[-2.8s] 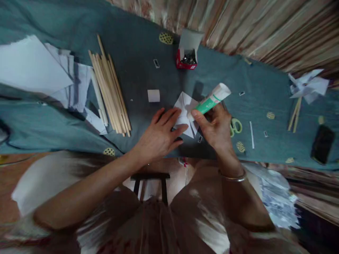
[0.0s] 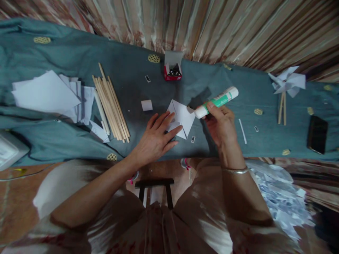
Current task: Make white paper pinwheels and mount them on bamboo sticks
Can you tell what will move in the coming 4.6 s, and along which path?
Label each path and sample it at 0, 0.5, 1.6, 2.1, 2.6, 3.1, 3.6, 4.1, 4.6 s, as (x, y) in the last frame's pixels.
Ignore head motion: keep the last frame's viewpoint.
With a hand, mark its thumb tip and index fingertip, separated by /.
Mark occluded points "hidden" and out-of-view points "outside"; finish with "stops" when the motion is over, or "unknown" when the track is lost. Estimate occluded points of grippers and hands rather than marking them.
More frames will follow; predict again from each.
green and white glue stick: (216, 102) (211, 102) (191, 107) (189, 109) (179, 112) (154, 98) stops
white glue stick cap: (147, 105) (148, 106) (163, 113) (164, 114) (157, 118) (147, 112) (137, 107) stops
left hand: (177, 143)/(181, 128) (151, 110)/(152, 102) (169, 120)/(165, 110) (169, 120)/(166, 111) (169, 121)/(167, 110) (148, 105)/(146, 96) (177, 136)/(176, 132) (177, 135)/(176, 136) (177, 139)/(181, 134)
right hand: (207, 103)/(206, 108) (205, 100)/(199, 104) (189, 110)/(187, 107) (184, 110)/(182, 111) (171, 114)/(170, 114) (192, 122)/(185, 120) (193, 129)/(183, 125) (187, 134)/(183, 131) (184, 131)/(182, 132)

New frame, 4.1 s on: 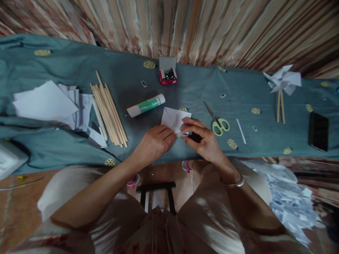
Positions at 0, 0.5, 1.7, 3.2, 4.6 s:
white paper square with diagonal cuts: (175, 122) (173, 122) (172, 124) (171, 123) (165, 127)
left hand: (174, 138)/(173, 139) (175, 141)/(179, 137) (176, 140)/(176, 139) (175, 139)/(176, 139) (162, 133)/(165, 131)
right hand: (185, 137)/(181, 133) (182, 134)/(180, 134) (181, 136)/(177, 133) (182, 137)/(171, 129) (183, 131)/(179, 130)

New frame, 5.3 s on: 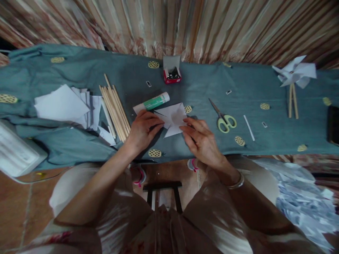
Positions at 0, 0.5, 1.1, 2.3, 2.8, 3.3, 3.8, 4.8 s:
left hand: (163, 124)/(165, 125) (165, 122)/(166, 123) (166, 121)/(168, 121) (167, 121)/(167, 123) (167, 121)/(167, 123) (168, 122)/(168, 123) (168, 122)/(167, 122) (177, 134)/(173, 120)
right hand: (185, 133)/(178, 129) (182, 136)/(175, 132) (182, 136)/(176, 132) (180, 137)/(171, 128) (179, 131)/(169, 122) (174, 129)/(165, 123) (176, 127)/(167, 124) (188, 123)/(179, 113)

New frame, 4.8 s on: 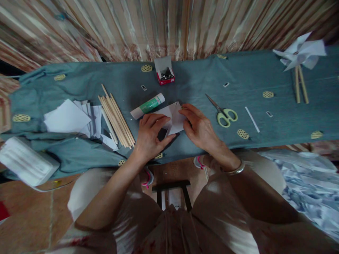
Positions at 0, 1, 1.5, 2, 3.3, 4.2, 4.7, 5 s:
white paper square with diagonal cuts: (173, 119) (172, 126) (171, 125) (171, 124) (171, 125) (171, 124) (174, 124) (174, 126)
left hand: (175, 134)/(171, 120) (172, 141)/(174, 141) (172, 141)/(174, 141) (172, 141)/(178, 137) (173, 140)/(176, 137) (173, 139)/(173, 139) (165, 133)/(168, 134) (164, 134)/(168, 133)
right hand: (185, 122)/(176, 113) (182, 138)/(180, 138) (179, 132)/(177, 133) (178, 130)/(177, 132) (179, 133)/(171, 132) (181, 138)/(170, 129) (191, 129)/(182, 122) (191, 132)/(182, 129)

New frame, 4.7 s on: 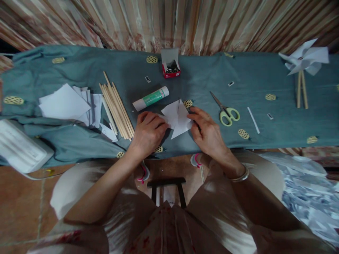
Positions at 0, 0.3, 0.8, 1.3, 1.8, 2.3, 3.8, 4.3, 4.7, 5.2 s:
left hand: (167, 127)/(169, 128) (165, 128)/(170, 127) (177, 135)/(176, 134) (175, 135)/(176, 135) (176, 138)/(178, 135) stops
right hand: (194, 125)/(185, 118) (193, 128)/(184, 124) (191, 132)/(183, 126) (191, 132)/(185, 128) (186, 135)/(183, 137) (180, 129)/(180, 121) (182, 133)/(177, 131) (181, 134)/(174, 132) (182, 133)/(174, 132) (182, 134)/(172, 129)

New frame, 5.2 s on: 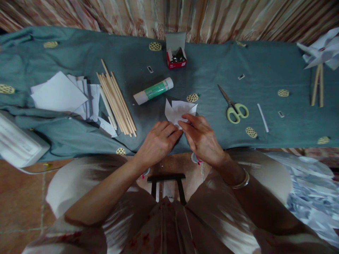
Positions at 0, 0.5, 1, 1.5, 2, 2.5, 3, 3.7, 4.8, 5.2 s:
white paper square with diagonal cuts: (179, 115) (178, 115) (180, 115) (180, 116) (179, 119) (178, 119) (178, 121) stops
left hand: (180, 136)/(181, 134) (179, 135)/(179, 134) (180, 136)/(181, 133) (169, 128)/(172, 126) (180, 138)/(178, 130) (179, 137)/(179, 134) (178, 138)/(177, 138) (176, 139)/(177, 138) (178, 142)/(181, 139) (178, 142)/(180, 139)
right hand: (186, 131)/(175, 125) (181, 130)/(171, 123) (194, 121)/(186, 103) (198, 115)/(189, 110) (197, 123)/(190, 118) (189, 137)/(188, 122) (191, 137)/(187, 134) (192, 137)/(186, 138) (180, 128)/(178, 128) (181, 128)/(178, 128)

